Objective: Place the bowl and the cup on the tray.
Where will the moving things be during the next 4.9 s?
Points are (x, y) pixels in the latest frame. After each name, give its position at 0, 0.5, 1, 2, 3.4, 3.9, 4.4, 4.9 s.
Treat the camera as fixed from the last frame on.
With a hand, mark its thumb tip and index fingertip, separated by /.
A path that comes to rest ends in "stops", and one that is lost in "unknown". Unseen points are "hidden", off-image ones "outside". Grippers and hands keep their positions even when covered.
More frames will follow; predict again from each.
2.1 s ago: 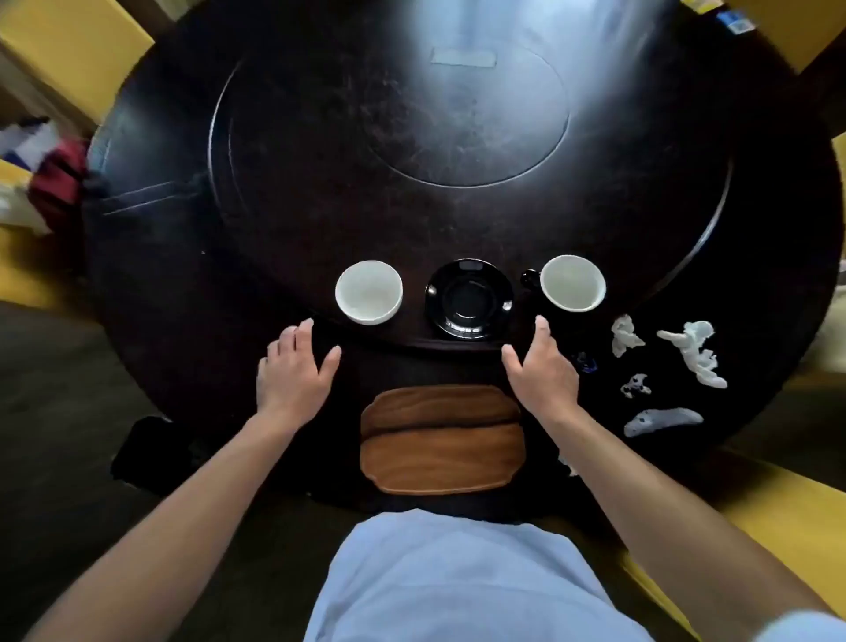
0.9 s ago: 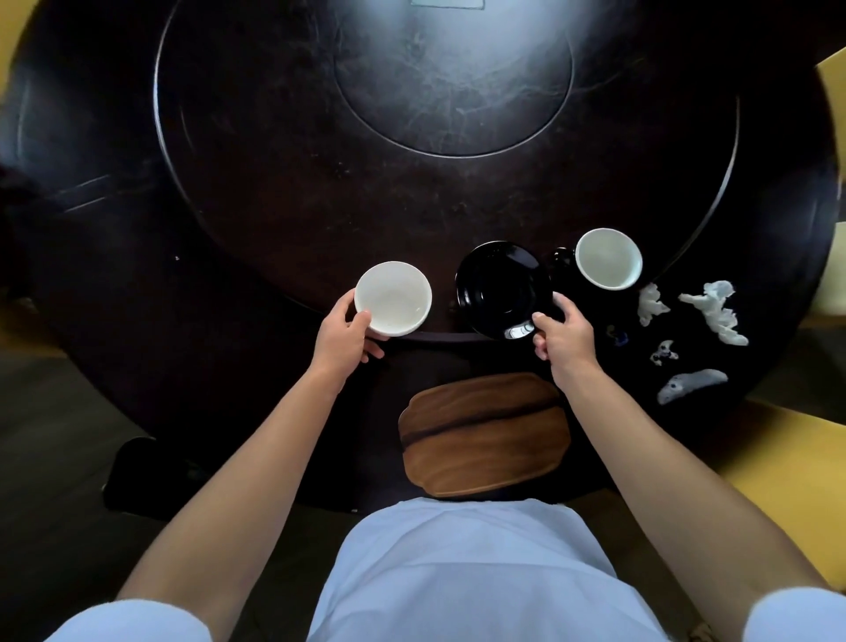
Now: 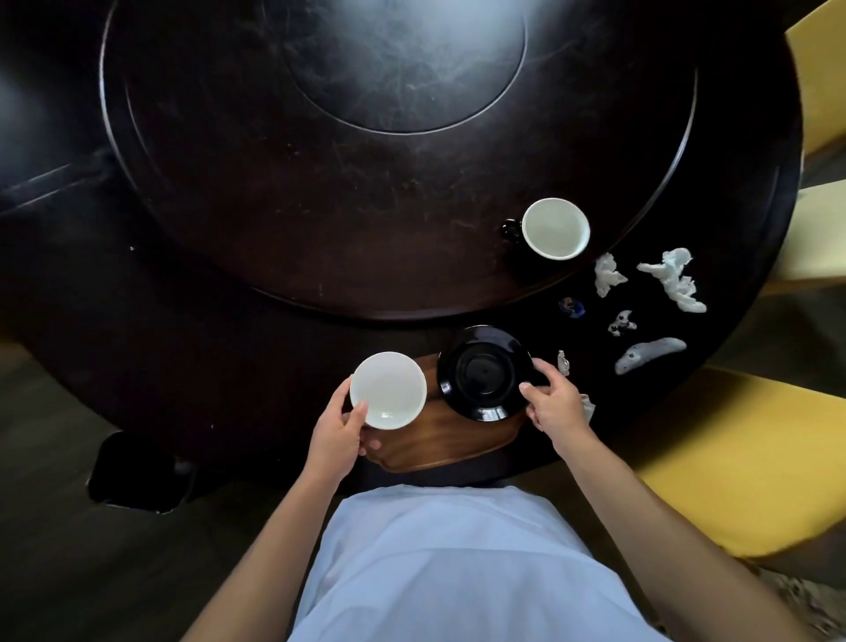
black saucer: (485, 373) (487, 376) (485, 377) (484, 391) stops
black cup with white interior: (555, 229) (555, 229) (555, 229) (555, 229) (525, 323) (489, 361) (488, 373) (494, 372)
left hand: (363, 403)/(356, 378) (366, 409)/(353, 380) (367, 412)/(349, 380) (386, 251)/(368, 215) (361, 251)/(346, 218) (369, 255)/(350, 219) (375, 255)/(354, 219) (413, 243)/(398, 206)
right hand: (525, 386)/(533, 361) (526, 384)/(530, 366) (524, 378)/(530, 366) (488, 249)/(513, 235) (541, 359)/(528, 379) (515, 402)/(500, 408) (507, 411)/(503, 420) (641, 347)/(634, 339)

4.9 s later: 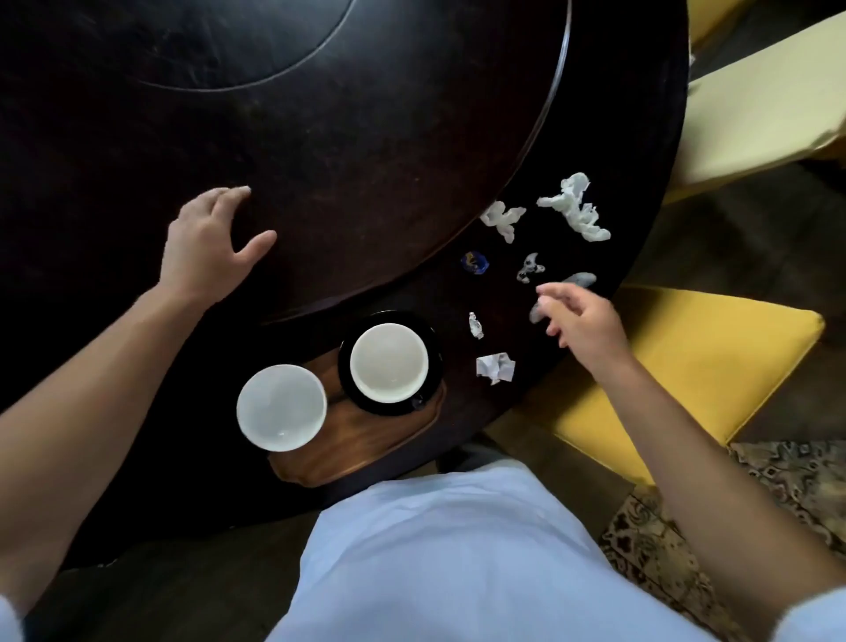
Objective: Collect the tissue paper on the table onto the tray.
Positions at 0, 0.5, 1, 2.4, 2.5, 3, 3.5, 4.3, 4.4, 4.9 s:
large crumpled white tissue: (575, 206) (575, 206) (575, 202) (623, 218) (619, 241) (528, 357) (506, 372) (534, 347) (523, 354) (412, 430)
small crumpled white tissue: (502, 220) (502, 220) (506, 223) (481, 264) (482, 267) (478, 288) (478, 339) (431, 347) (403, 375) (295, 467)
blue candy wrapper: (475, 262) (475, 262) (475, 262) (475, 262) (475, 262) (485, 293) (473, 308) (447, 340) (418, 364) (312, 447)
small twisted silvery wrapper: (476, 324) (476, 324) (476, 324) (476, 324) (476, 324) (476, 324) (464, 341) (437, 376) (415, 398) (323, 482)
squarish white paper scrap: (496, 368) (496, 368) (496, 368) (496, 368) (496, 368) (496, 368) (488, 371) (513, 340) (501, 343) (432, 379)
left hand: (269, 231)/(239, 187) (499, 233)/(502, 195) (490, 237)/(490, 219) (473, 276)/(475, 235) (476, 278)/(481, 239) (480, 291)/(476, 282) (476, 329)/(484, 328) (438, 353)/(436, 339) (410, 384)/(407, 367) (317, 471)/(295, 452)
right hand: (544, 299)/(537, 290) (581, 235)/(595, 197) (580, 221)/(577, 194) (619, 228)/(618, 227) (616, 249)/(616, 247) (540, 355)/(527, 338) (507, 373)/(503, 346) (537, 351)/(542, 343) (524, 358)/(533, 352) (407, 434)/(418, 426)

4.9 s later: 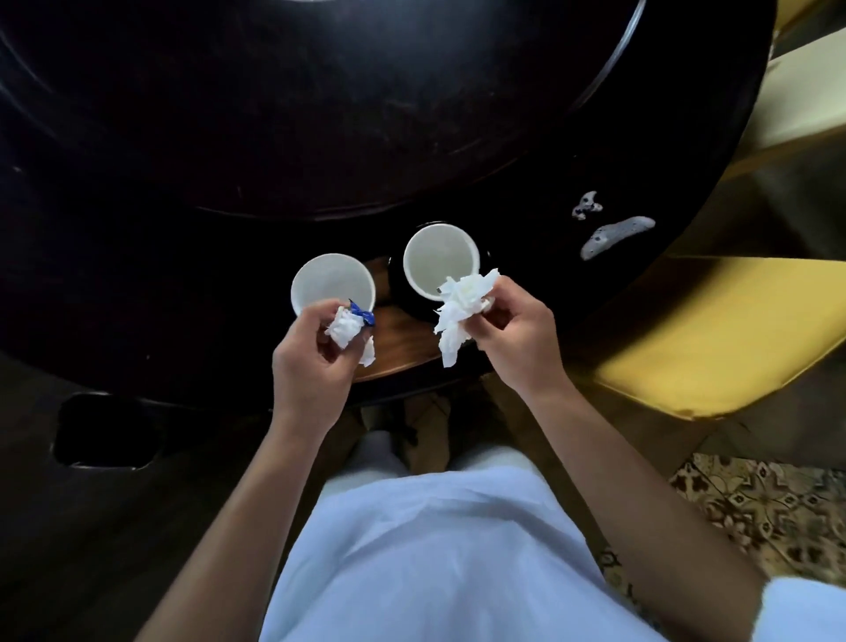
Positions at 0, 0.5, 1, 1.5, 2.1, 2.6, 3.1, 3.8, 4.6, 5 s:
large crumpled white tissue: (461, 307) (395, 349) (383, 349) (402, 344) (444, 315) (470, 299) (487, 304) (640, 243) (664, 200) (659, 207)
small crumpled white tissue: (345, 327) (341, 360) (346, 354) (346, 350) (353, 360) stops
blue candy wrapper: (362, 314) (353, 347) (350, 341) (354, 340) hidden hidden hidden hidden hidden hidden
small twisted silvery wrapper: (368, 352) (359, 379) (360, 371) (361, 371) hidden hidden hidden hidden hidden hidden
squarish white paper scrap: (481, 280) (418, 310) (365, 336) (381, 325) stops
torn piece of white tissue: hidden hidden hidden hidden hidden (391, 329) (394, 342) stops
left hand: (365, 335)/(347, 314) (355, 362)/(340, 350) (349, 358)/(330, 348) (350, 366)/(342, 364) (403, 356)/(374, 327) (387, 349)/(371, 333) (400, 344)/(383, 327) (521, 136)/(524, 92) (519, 128)/(519, 94) (521, 139)/(520, 98)
right hand: (456, 309)/(468, 306) (404, 350)/(404, 333) (391, 353)/(394, 331) (399, 343)/(409, 326) (433, 326)/(436, 321) (460, 316)/(453, 321) (485, 311)/(475, 325) (630, 249)/(644, 254) (659, 206)/(668, 211) (662, 214)/(668, 209)

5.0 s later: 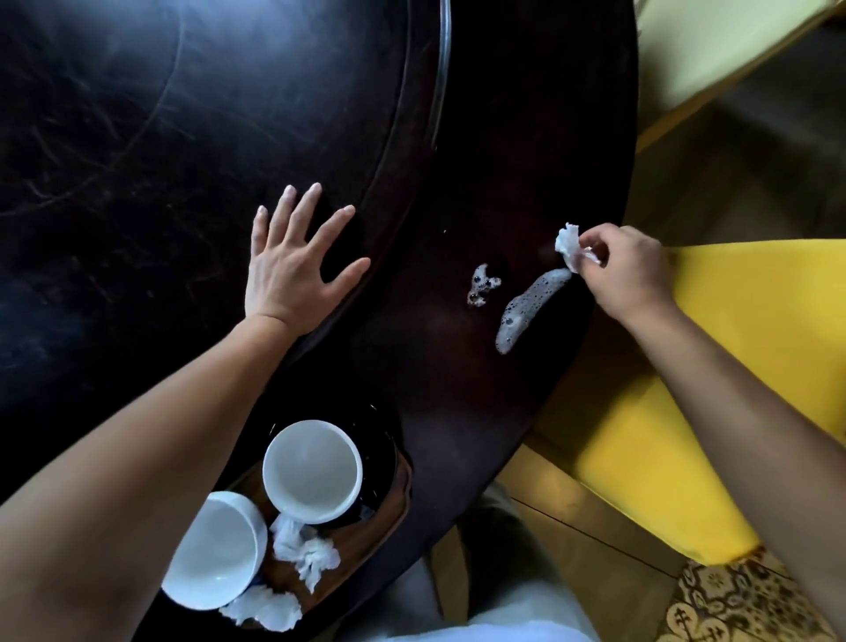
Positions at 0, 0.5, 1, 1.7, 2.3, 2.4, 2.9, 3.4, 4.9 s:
large crumpled white tissue: (571, 246) (486, 343) (475, 232) (461, 231) (457, 303) (467, 303) (483, 319) (469, 238) (476, 267)
right hand: (576, 255)/(583, 244) (500, 350)/(494, 337) (491, 222)/(476, 219) (474, 225)/(468, 212) (465, 298)/(457, 290) (485, 291)/(472, 282) (501, 329)/(492, 306) (483, 235)/(470, 225) (497, 270)/(489, 260)

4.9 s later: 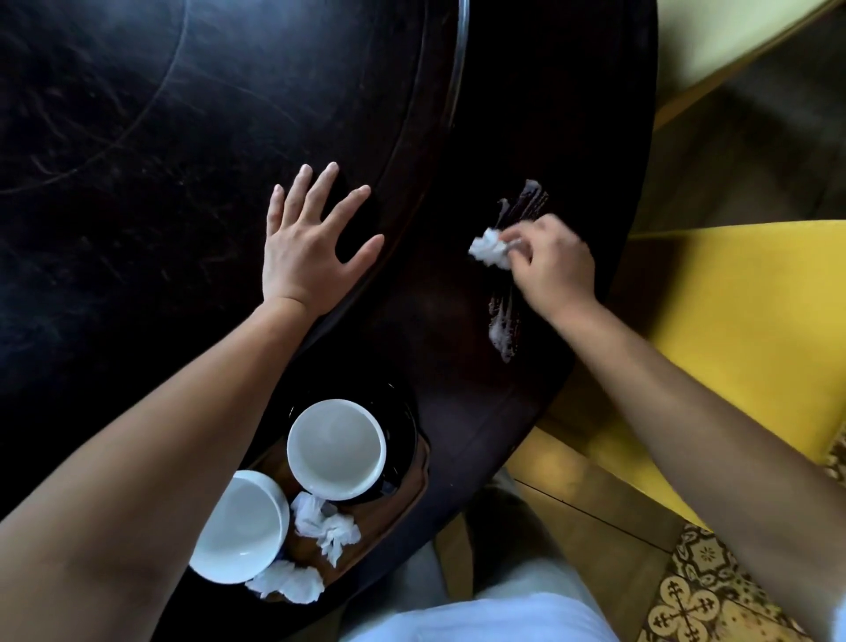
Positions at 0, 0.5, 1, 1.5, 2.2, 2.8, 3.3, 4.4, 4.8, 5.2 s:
large crumpled white tissue: (492, 248) (542, 202) (523, 194) (550, 180) (490, 308) (529, 159) (506, 309) (532, 211) (479, 327) (510, 375)
right hand: (513, 251)/(505, 241) (566, 210)/(558, 189) (538, 199)/(528, 183) (568, 189)/(561, 164) (505, 313)/(488, 293) (550, 158)/(541, 146) (529, 308)/(513, 289) (551, 214)/(540, 197) (499, 328)/(488, 312) (531, 367)/(517, 359)

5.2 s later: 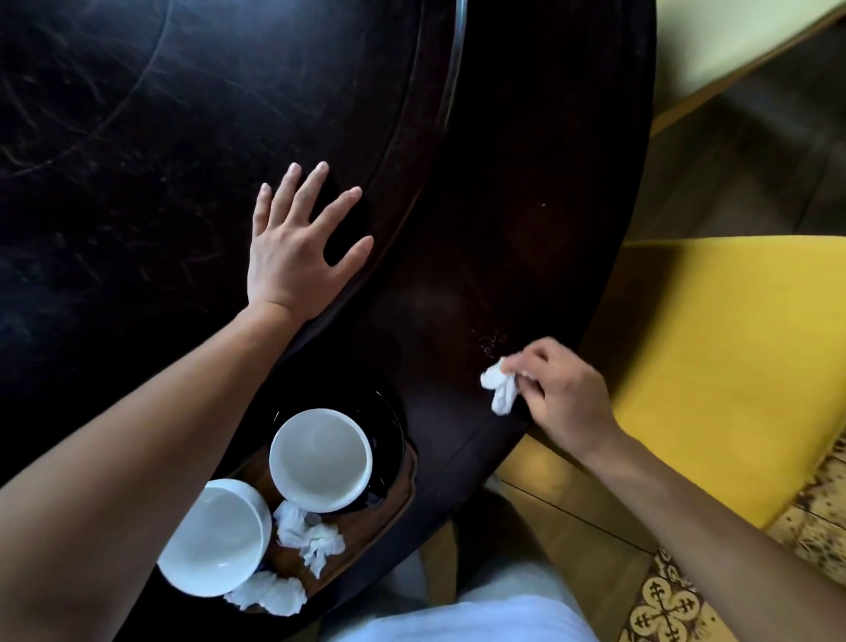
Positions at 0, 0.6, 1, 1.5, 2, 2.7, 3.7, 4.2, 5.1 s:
large crumpled white tissue: (501, 384) (495, 337) (483, 330) (541, 274) (507, 383) (543, 341) (527, 288) (508, 272) (524, 300)
right hand: (523, 376)/(509, 368) (493, 324)/(500, 314) (475, 332)/(483, 319) (543, 273)/(550, 261) (512, 403)/(509, 383) (554, 345)/(555, 332) (541, 302)/(540, 284) (520, 286)/(518, 266) (539, 319)/(531, 297)

